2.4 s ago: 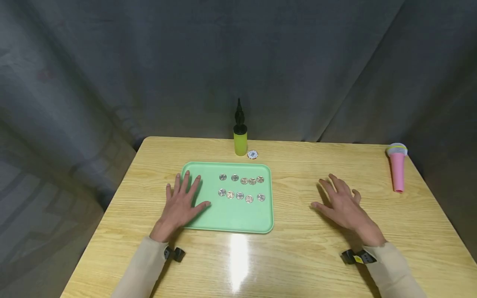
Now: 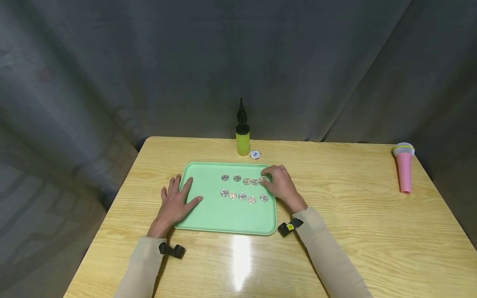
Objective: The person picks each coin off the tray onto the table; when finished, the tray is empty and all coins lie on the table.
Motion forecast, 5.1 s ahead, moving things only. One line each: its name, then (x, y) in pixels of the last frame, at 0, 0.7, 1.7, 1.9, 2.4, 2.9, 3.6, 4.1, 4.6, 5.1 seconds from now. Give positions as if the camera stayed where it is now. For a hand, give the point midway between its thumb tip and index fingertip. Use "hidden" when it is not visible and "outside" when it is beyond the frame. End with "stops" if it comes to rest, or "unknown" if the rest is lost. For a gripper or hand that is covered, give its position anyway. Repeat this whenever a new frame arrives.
silver coin: (263, 180) (263, 179) (266, 183) (266, 183) (274, 179) (284, 178) stops
right hand: (264, 178) (264, 179) (268, 183) (268, 180) (279, 176) (289, 176) (292, 178) (291, 177) (292, 177) (290, 173)

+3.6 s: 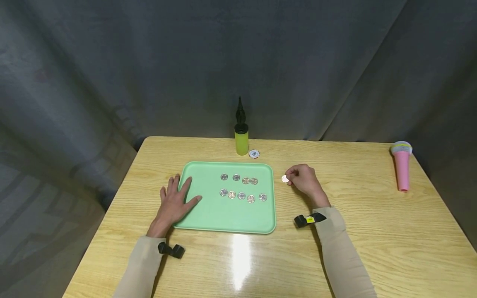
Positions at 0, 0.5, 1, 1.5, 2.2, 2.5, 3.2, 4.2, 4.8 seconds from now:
right hand: (291, 177) (290, 176) (290, 176) (288, 172) (265, 175) (260, 177) (253, 180) stops

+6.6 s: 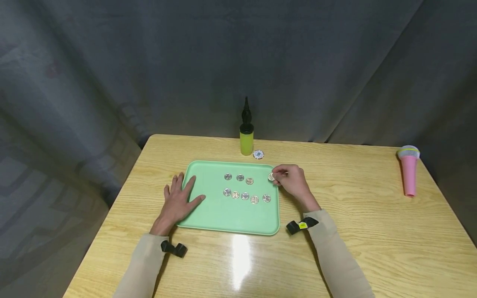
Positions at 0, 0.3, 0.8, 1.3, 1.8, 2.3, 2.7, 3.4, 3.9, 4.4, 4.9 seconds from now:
silver coin: (271, 177) (281, 175) (294, 176) (300, 179) stops
right hand: (276, 174) (287, 173) (301, 174) (307, 178) (306, 178) (307, 178) (308, 174) (294, 172) (276, 173) (262, 174) (254, 177)

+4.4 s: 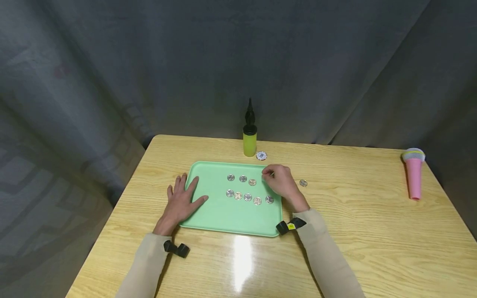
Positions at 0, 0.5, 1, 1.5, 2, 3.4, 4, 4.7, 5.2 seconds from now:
silver coin: (252, 182) (252, 182) (252, 181) (253, 180) (253, 181) (261, 180) (274, 177) (292, 176) (303, 178)
right hand: (265, 175) (257, 178) (252, 180) (252, 181) (252, 183) (263, 177) (279, 175) (298, 175) (310, 176)

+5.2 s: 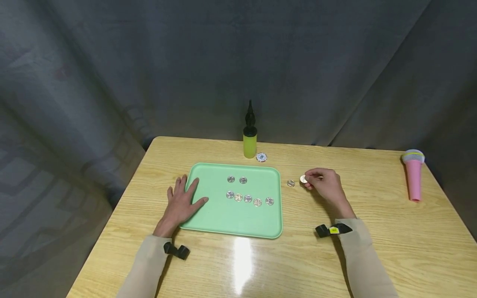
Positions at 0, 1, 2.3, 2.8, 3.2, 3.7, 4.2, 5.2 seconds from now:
silver coin: (303, 179) (316, 185) stops
right hand: (310, 177) (323, 183) (321, 180) (310, 178) (297, 177) (281, 177) (265, 178) (247, 180)

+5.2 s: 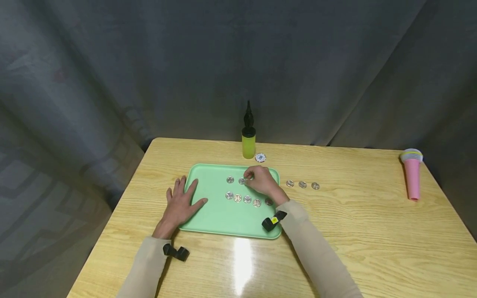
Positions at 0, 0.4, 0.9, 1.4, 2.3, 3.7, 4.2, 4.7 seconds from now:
silver coin: (242, 180) (242, 180) (242, 179) (242, 181) (241, 181) (246, 181) (252, 181) (265, 181)
right hand: (246, 180) (241, 180) (240, 180) (241, 181) (241, 181) (248, 178) (255, 179) (269, 179)

